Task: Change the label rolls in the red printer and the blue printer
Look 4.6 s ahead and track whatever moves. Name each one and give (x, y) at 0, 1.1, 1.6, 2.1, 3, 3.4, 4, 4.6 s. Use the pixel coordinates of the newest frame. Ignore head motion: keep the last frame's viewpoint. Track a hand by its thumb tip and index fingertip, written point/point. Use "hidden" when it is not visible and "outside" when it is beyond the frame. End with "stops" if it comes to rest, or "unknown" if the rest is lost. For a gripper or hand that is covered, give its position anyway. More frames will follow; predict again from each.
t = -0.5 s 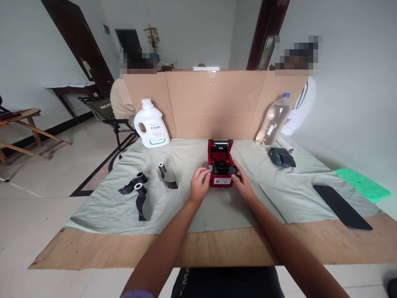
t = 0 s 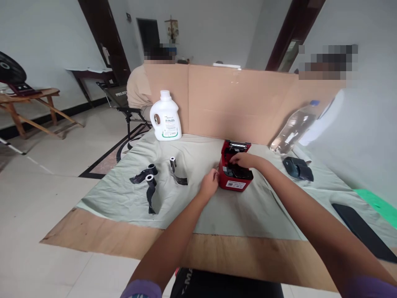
black label roll with white core: (174, 166) (174, 166) (174, 166) (190, 160) (237, 170) (241, 173) (243, 176) hidden
black label roll with white core: (236, 166) (160, 168) (163, 170) stops
right hand: (237, 164)/(229, 164) (163, 170)/(155, 167) (166, 161)/(160, 154) (192, 158)/(193, 151) (237, 166)/(231, 161) (237, 161)/(235, 161) (251, 157)/(249, 158) (248, 167)/(246, 157)

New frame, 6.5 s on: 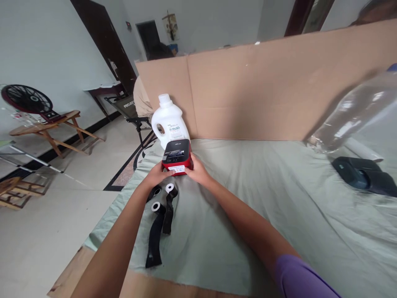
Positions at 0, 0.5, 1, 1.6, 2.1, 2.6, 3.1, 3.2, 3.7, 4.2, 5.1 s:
dark blue label printer: (361, 175) (361, 175) (356, 176) (264, 188) (265, 188) (264, 190) (265, 190) (264, 190) (263, 189) (263, 187) (266, 183)
left hand: (175, 172)/(171, 161) (290, 243)/(284, 217) (303, 264)/(294, 230) (310, 275)/(300, 241) (250, 181)/(250, 180) (251, 184)/(251, 188) (251, 184)/(251, 187) (252, 184)/(251, 187) (255, 172)/(253, 170) (251, 170)/(251, 176) (255, 209)/(253, 199)
right hand: (185, 169)/(184, 153) (288, 166)/(287, 158) (342, 174)/(355, 166) (255, 193)/(266, 176) (282, 169)/(268, 162) (286, 170)/(273, 161) (286, 170)/(273, 162) (285, 170)/(272, 162) (287, 169)/(271, 161) (279, 172)/(265, 172) (268, 172)/(274, 167)

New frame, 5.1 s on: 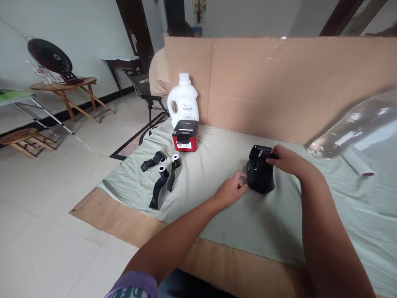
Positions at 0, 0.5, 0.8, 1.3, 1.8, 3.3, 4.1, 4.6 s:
black label roll with white core: (163, 173) (163, 173) (163, 173) (161, 177) (215, 163) (263, 166) (257, 170) (259, 173)
black label roll with white core: (264, 157) (206, 151) (205, 159) stops
left hand: (246, 188)/(247, 181) (247, 191)/(247, 192) unknown
right hand: (265, 161)/(271, 156) (203, 151)/(204, 148) (200, 161)/(203, 153) (159, 175)/(159, 174) (221, 165)/(217, 159) (269, 167)/(261, 162) (261, 165)/(253, 159) (263, 162)/(259, 160)

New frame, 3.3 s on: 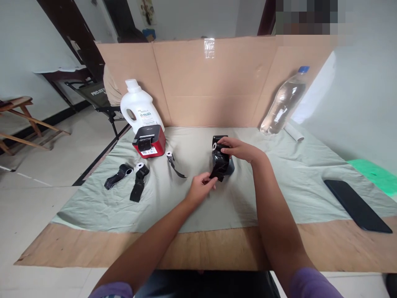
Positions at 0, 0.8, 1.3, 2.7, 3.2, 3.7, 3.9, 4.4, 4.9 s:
dark blue label printer: (225, 159) (225, 159) (225, 159) (221, 164) (223, 164) (222, 163) (222, 163) (222, 163) (237, 155)
left hand: (217, 179)/(213, 186) (223, 189)/(225, 176) (223, 192)/(225, 179) (225, 194)/(228, 195) (218, 157)/(214, 151) (217, 157)/(211, 151) (217, 157)/(211, 151) (217, 157)/(212, 152) (236, 149)/(232, 153)
right hand: (221, 151)/(216, 149) (222, 152)/(217, 148) (224, 149)/(221, 147) (223, 155)/(221, 149) (228, 157)/(224, 147) (228, 154)/(225, 147) (229, 155)/(225, 148) (228, 156)/(224, 148) (243, 139)/(240, 148)

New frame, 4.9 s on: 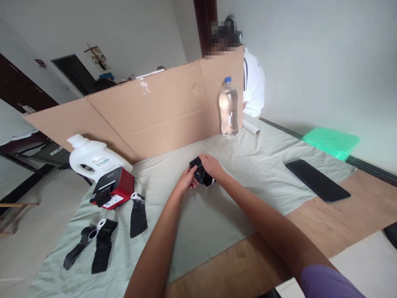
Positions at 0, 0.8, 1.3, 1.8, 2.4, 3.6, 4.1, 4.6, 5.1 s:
red label printer with black lid: (114, 189) (114, 189) (119, 186) (123, 185) (159, 165) (191, 183) stops
dark blue label printer: (200, 171) (245, 146) stops
left hand: (198, 165)/(198, 169) (241, 142)/(235, 143) (101, 181)/(103, 176) (98, 192)/(104, 188) (128, 180)/(127, 164) (169, 196)/(164, 177) (167, 197)/(170, 183) (161, 192)/(169, 197) (171, 205)/(176, 195)
right hand: (199, 154)/(200, 164) (260, 132)/(251, 136) (147, 179)/(144, 169) (115, 202)/(115, 184) (141, 196)/(145, 169) (185, 203)/(189, 177) (187, 202)/(194, 172) (191, 201)/(193, 178) (191, 200)/(191, 175)

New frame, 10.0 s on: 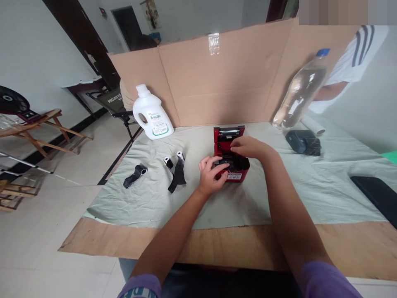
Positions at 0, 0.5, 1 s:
left hand: (226, 171)/(228, 166) (226, 172)/(231, 171) (224, 168)/(220, 155)
right hand: (233, 149)/(232, 152) (242, 133)/(240, 138) (243, 154)/(239, 147)

